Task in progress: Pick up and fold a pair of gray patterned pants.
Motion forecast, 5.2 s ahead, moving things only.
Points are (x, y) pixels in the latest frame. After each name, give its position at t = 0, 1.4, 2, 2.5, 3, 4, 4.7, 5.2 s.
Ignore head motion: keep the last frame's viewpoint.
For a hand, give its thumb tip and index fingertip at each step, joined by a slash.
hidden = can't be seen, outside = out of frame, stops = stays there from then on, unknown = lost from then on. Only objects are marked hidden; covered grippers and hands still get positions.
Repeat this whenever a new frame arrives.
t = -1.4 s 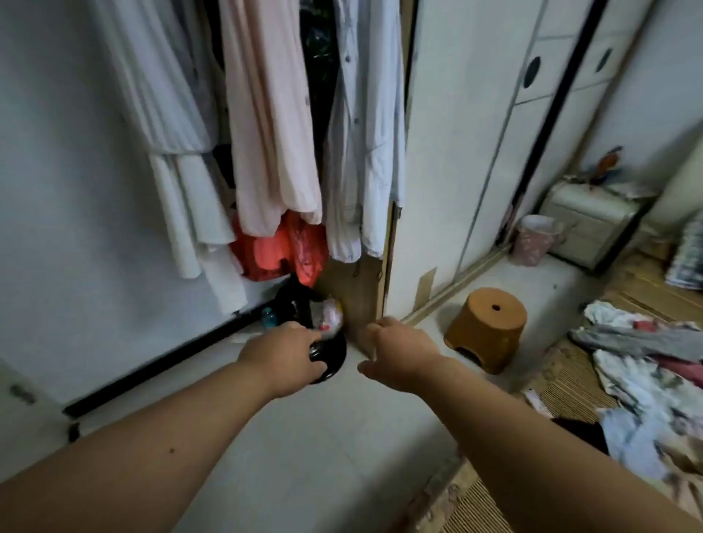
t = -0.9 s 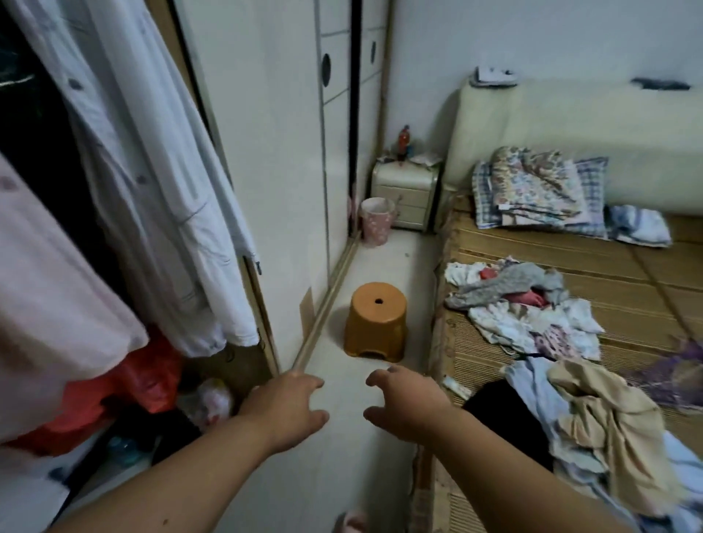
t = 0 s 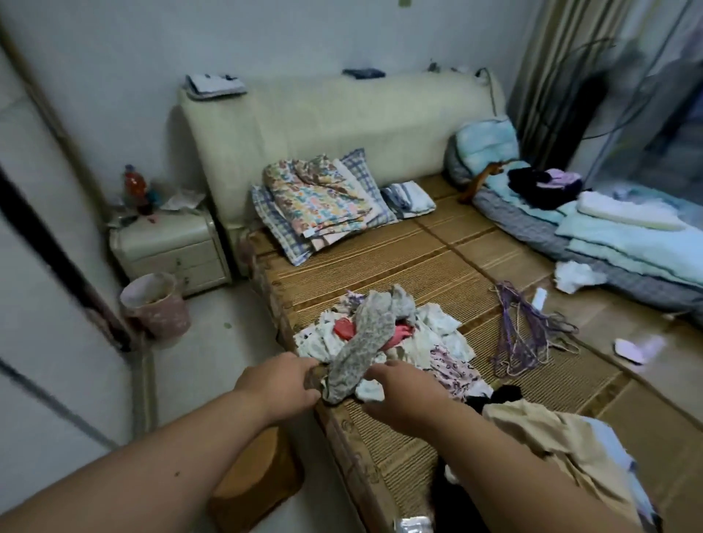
left hand: (323, 386)/(318, 361) (417, 265)/(426, 245) (418, 256)/(435, 244) (381, 261)/(400, 256) (390, 307)/(406, 296) (374, 331)/(389, 314) (346, 343)/(363, 323) (330, 362)/(349, 343)
right hand: (361, 399)/(360, 369) (433, 275)/(445, 261) (423, 261)/(438, 252) (383, 268)/(404, 264) (387, 308)/(407, 299) (371, 330)/(390, 315) (344, 342)/(365, 324) (339, 366)/(360, 350)

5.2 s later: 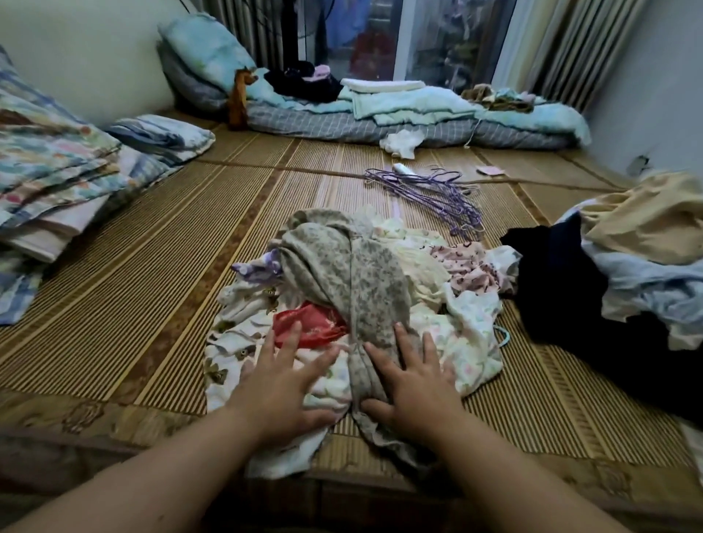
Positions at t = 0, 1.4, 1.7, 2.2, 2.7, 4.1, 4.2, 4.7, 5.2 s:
gray patterned pants: (362, 291) (368, 260) (377, 237) (398, 170) (348, 256) (388, 253) (393, 243) (424, 69) (424, 49)
left hand: (340, 412)/(340, 342) (348, 262)/(339, 214) (360, 223)/(335, 174) (336, 148)/(337, 163) (361, 117)/(364, 167) (324, 120)/(345, 124) (299, 126)/(311, 132) outside outside
right hand: (360, 400)/(366, 336) (353, 231)/(363, 217) (373, 165)/(366, 171) (448, 54)/(434, 58) (369, 210)/(355, 191) (458, 138)/(454, 151) (489, 124)/(474, 142) outside outside

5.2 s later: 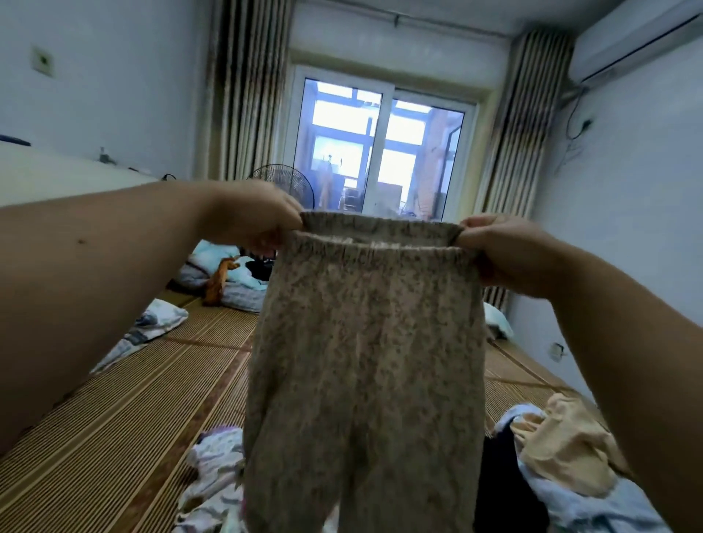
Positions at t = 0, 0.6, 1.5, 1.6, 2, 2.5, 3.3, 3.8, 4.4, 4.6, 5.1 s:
gray patterned pants: (368, 385) (380, 407) (369, 429) (380, 413) (392, 419) (360, 408) outside outside outside outside outside
left hand: (300, 236)/(306, 247) (317, 276)/(329, 274) (413, 224)/(406, 273) (406, 232)/(387, 236) (392, 244)/(393, 251) (388, 215)/(386, 228) (153, 526)/(173, 515) outside outside/(130, 529) (154, 527)/(161, 524) (168, 529)/(166, 530)
right hand: (451, 249)/(443, 252) (446, 290)/(427, 272) (395, 273)/(389, 268) (408, 264)/(393, 259) (421, 275)/(407, 258) (377, 399)/(368, 378) (340, 491)/(344, 492) outside/(323, 506) outside outside outside

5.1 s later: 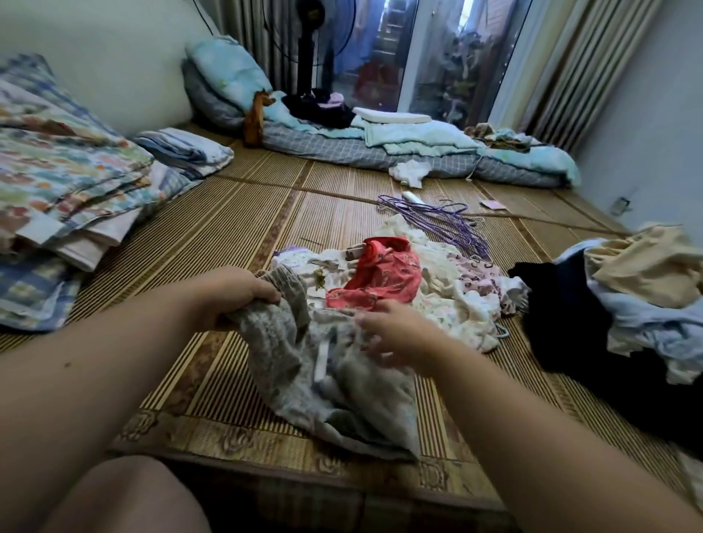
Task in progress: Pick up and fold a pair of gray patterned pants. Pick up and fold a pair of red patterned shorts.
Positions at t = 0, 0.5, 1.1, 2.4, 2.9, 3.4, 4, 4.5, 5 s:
gray patterned pants: (335, 374) (326, 370) (376, 375) (166, 280) (244, 307) stops
red patterned garment: (379, 276) (379, 276) (379, 276) (379, 276) (376, 274) (404, 245) (434, 253) (437, 275) (423, 287)
left hand: (278, 302)/(275, 305) (321, 311)/(317, 310) (369, 410)/(382, 371) (175, 276)/(170, 252) (363, 279)/(363, 251) (390, 254)/(384, 231) (403, 197)/(389, 195) (340, 168)/(337, 177) (398, 156)/(400, 170)
right hand: (351, 320)/(354, 320) (370, 314)/(350, 327) (374, 362)/(392, 359) (228, 284)/(235, 281) (369, 261)/(385, 257) (430, 206)/(419, 203) (542, 65)/(522, 67) (544, 165)/(541, 177) (493, 210)/(499, 215)

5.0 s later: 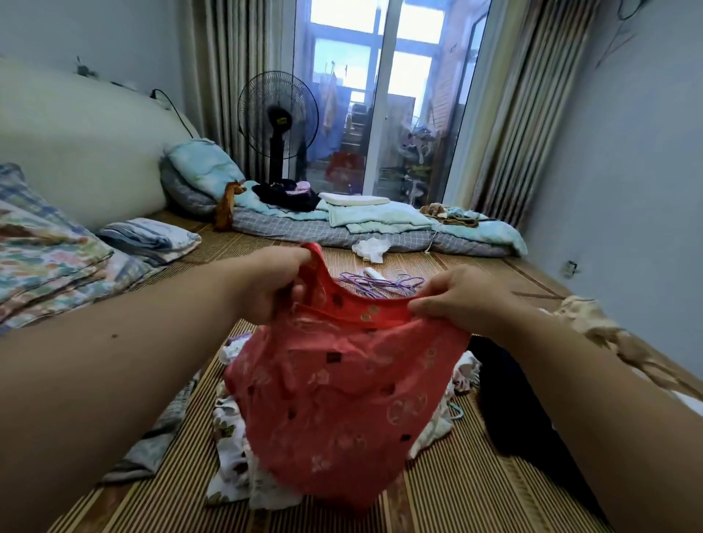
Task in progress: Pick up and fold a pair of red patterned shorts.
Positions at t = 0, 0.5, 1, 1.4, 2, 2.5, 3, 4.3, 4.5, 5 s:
red patterned garment: (346, 385) (376, 401) (378, 424) (376, 338) (373, 524) outside (366, 520) (423, 523) outside (422, 522)
left hand: (319, 261)/(317, 277) (303, 301)/(305, 301) (297, 292)/(301, 295) (325, 216)/(328, 227) (274, 499)/(282, 522) (297, 468)/(298, 484) (313, 452)/(303, 432) (433, 437)/(442, 432) (444, 460)/(447, 448) (407, 489)/(414, 442)
right hand: (405, 307)/(411, 311) (468, 265)/(465, 274) (456, 324)/(453, 321) (462, 250)/(451, 247) outside (474, 500)/(462, 501) (431, 468)/(443, 451) outside outside (455, 519)/(444, 503)

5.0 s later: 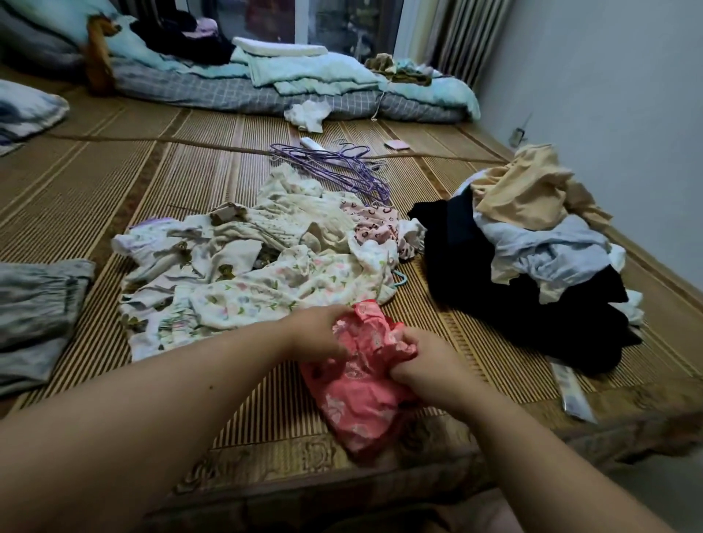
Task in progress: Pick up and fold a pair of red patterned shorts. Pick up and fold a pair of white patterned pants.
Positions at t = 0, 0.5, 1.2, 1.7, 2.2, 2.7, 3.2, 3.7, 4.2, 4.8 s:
red patterned garment: (362, 379) (367, 341) outside outside outside stops
white patterned pants: (280, 286) (280, 286) (280, 286) (280, 286) (280, 286) (280, 286) (263, 250) (255, 148) (221, 242) (328, 120)
left hand: (348, 353)/(356, 310) (336, 338)/(362, 318) outside outside (87, 233)/(64, 198) (279, 312)/(295, 281) (240, 253)/(236, 258) (182, 45)/(182, 76) (324, 46)/(320, 26) outside
right hand: (395, 372)/(384, 360) (412, 303)/(386, 286) (73, 238)/(66, 227) (26, 285)/(74, 254) (168, 240)/(194, 210) (296, 325)/(283, 280) (318, 203)/(305, 219) (405, 35)/(382, 52) (251, 93)/(254, 77) outside

